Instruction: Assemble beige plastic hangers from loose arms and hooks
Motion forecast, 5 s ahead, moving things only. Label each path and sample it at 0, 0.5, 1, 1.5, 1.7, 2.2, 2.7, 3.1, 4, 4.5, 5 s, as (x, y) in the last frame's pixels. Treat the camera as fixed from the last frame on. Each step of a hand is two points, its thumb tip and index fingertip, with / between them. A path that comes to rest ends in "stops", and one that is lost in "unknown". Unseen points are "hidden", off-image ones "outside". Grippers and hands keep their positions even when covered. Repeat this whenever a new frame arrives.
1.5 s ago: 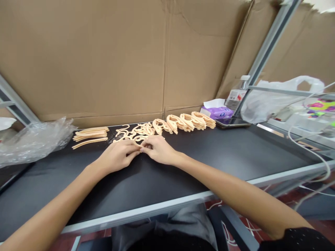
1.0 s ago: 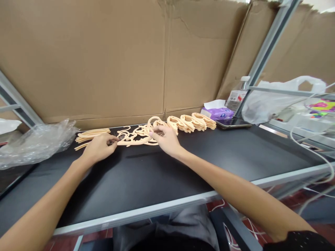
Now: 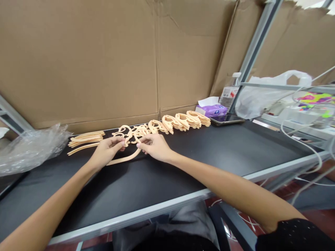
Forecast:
beige hanger hook with attached arm: (138, 149) (137, 150) (136, 151) (136, 144) (137, 142) (135, 142) (97, 132) (80, 135) (93, 143) (97, 143) (104, 142)
beige curved hanger arm: (84, 146) (84, 146) (84, 146) (84, 146) (84, 146) (84, 146) (84, 146) (84, 146) (80, 161) (90, 159) (94, 158)
left hand: (128, 142)/(127, 143) (136, 149)/(136, 149) (139, 152)/(136, 151) (138, 151)/(135, 158) (135, 149)/(135, 153) (134, 147)/(133, 153) (104, 133)/(106, 136) (88, 135)/(88, 137) (100, 143)/(99, 149) (104, 144)/(103, 148) (107, 143)/(106, 149)
right hand: (137, 146)/(137, 146) (140, 148)/(137, 151) (135, 149)/(135, 152) (136, 140)/(138, 145) (141, 134)/(142, 138) (140, 140)/(142, 143) (138, 155)/(139, 156) (139, 155)/(140, 156) (144, 156)/(142, 156) stops

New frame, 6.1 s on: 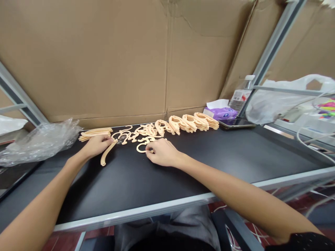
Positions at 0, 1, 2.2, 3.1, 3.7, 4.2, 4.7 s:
beige hanger hook with attached arm: (113, 139) (113, 141) (119, 136) (128, 137) (131, 133) (127, 140) (127, 141)
beige curved hanger arm: (107, 151) (103, 154) hidden (146, 137) (145, 141) (151, 143) (152, 135)
left hand: (115, 140)/(113, 144) (117, 143)/(114, 145) (122, 138)/(120, 137) (139, 145)/(141, 139) (134, 139)/(133, 139) (136, 142)/(135, 145) (143, 152)/(141, 147)
right hand: (150, 152)/(147, 155) (145, 153)/(147, 153) (142, 155)/(141, 149) (146, 139)/(144, 143) (153, 129)/(152, 133) (155, 126)/(155, 130) (162, 120)/(162, 124)

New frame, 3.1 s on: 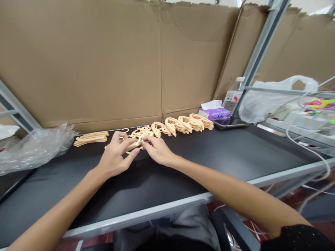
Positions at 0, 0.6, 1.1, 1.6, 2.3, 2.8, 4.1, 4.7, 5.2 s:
beige hanger hook with attached arm: (125, 141) (127, 137) (124, 144) (123, 145) (125, 143) (128, 139) (134, 147) (134, 151) (135, 151)
beige curved hanger arm: (137, 143) (139, 145) (146, 147) (147, 139) (146, 136) (142, 138) (158, 136) (159, 140) (159, 141)
left hand: (135, 148)/(137, 142) (131, 143)/(130, 142) (132, 145)/(131, 148) (139, 155)/(137, 150) (139, 154)/(135, 150) (132, 145)/(128, 151) (130, 147)/(138, 145) (130, 153)/(139, 149) (130, 153)/(138, 151)
right hand: (142, 142)/(140, 147) (149, 132)/(148, 136) (150, 128)/(151, 133) (158, 123)/(158, 127) (157, 123)/(159, 128) (145, 130)/(149, 134) (144, 140)/(144, 139) (146, 144)/(142, 145) (146, 146)/(142, 146)

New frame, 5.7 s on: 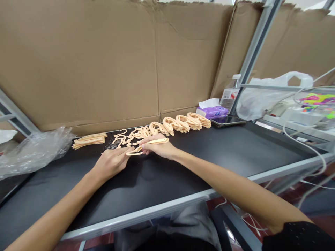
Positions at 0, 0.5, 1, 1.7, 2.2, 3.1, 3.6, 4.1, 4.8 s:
beige hanger hook with attached arm: (133, 151) (134, 149) (132, 142) (136, 130) (136, 130) (109, 131) (91, 135) (100, 135) (108, 135)
beige curved hanger arm: (155, 142) (155, 141) (154, 135) (150, 132) (149, 133) (133, 131) (110, 137) (120, 141) (132, 142)
left hand: (129, 154)/(135, 151) (129, 152)/(134, 151) (129, 147)/(131, 146) (128, 147)/(131, 144) (128, 147)/(130, 144) (115, 135)/(116, 137) (95, 142)/(93, 142) (103, 141)/(102, 141) (119, 139)/(111, 146)
right hand: (141, 147)/(139, 146) (140, 146)/(139, 146) (141, 141)/(140, 142) (148, 130)/(148, 131) (147, 131)/(146, 132) (138, 142)/(141, 138) (140, 155)/(139, 153) (146, 143)/(144, 143) (153, 143)/(152, 147)

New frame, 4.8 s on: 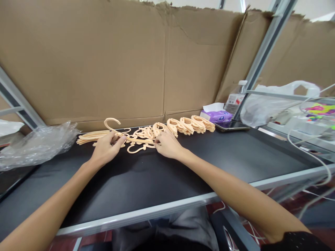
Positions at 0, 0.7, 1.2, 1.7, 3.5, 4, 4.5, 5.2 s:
beige hanger hook with attached arm: (114, 132) (116, 135) (117, 135) (115, 137) (115, 142) stops
beige curved hanger arm: (137, 140) (140, 144) (140, 145) (137, 148) (138, 151) (137, 154) stops
thin beige notched hanger arm extension: hidden hidden hidden (154, 146) (156, 152) (157, 155) stops
left hand: (124, 137)/(116, 143) (126, 140)/(113, 147) (126, 141)/(114, 148) (123, 142)/(112, 148) (125, 147)/(113, 150) stops
right hand: (157, 143)/(156, 146) (156, 137)/(152, 135) (152, 135)/(156, 143) (152, 146)/(154, 149) (151, 151)/(162, 151) (151, 154)/(161, 155) (152, 155)/(161, 155) (150, 154)/(157, 155)

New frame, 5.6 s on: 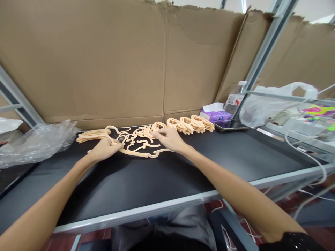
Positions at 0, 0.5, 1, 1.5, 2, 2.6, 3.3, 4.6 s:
beige hanger hook with attached arm: (112, 140) (116, 140) (123, 141) (122, 146) (120, 143) (121, 141) (118, 143) (127, 151)
beige curved hanger arm: (134, 153) (138, 153) (144, 155) (145, 159) (144, 158) (138, 150) (133, 152) (145, 152)
thin beige notched hanger arm extension: (161, 152) (165, 157) (172, 157) (179, 167) (177, 168) (186, 160) (196, 152) (201, 140)
left hand: (123, 146)/(112, 147) (128, 147)/(115, 150) (128, 146)/(129, 145) (133, 143)/(134, 136) (131, 136)/(127, 145) (129, 136)/(127, 140) (117, 135)/(118, 138) (130, 154)/(129, 155)
right hand: (153, 134)/(158, 142) (154, 146)/(154, 148) (153, 140)/(153, 142) (148, 146)/(148, 147) (148, 144)/(147, 146) (143, 144)/(144, 145) (146, 143)/(147, 148) (154, 149)/(155, 150)

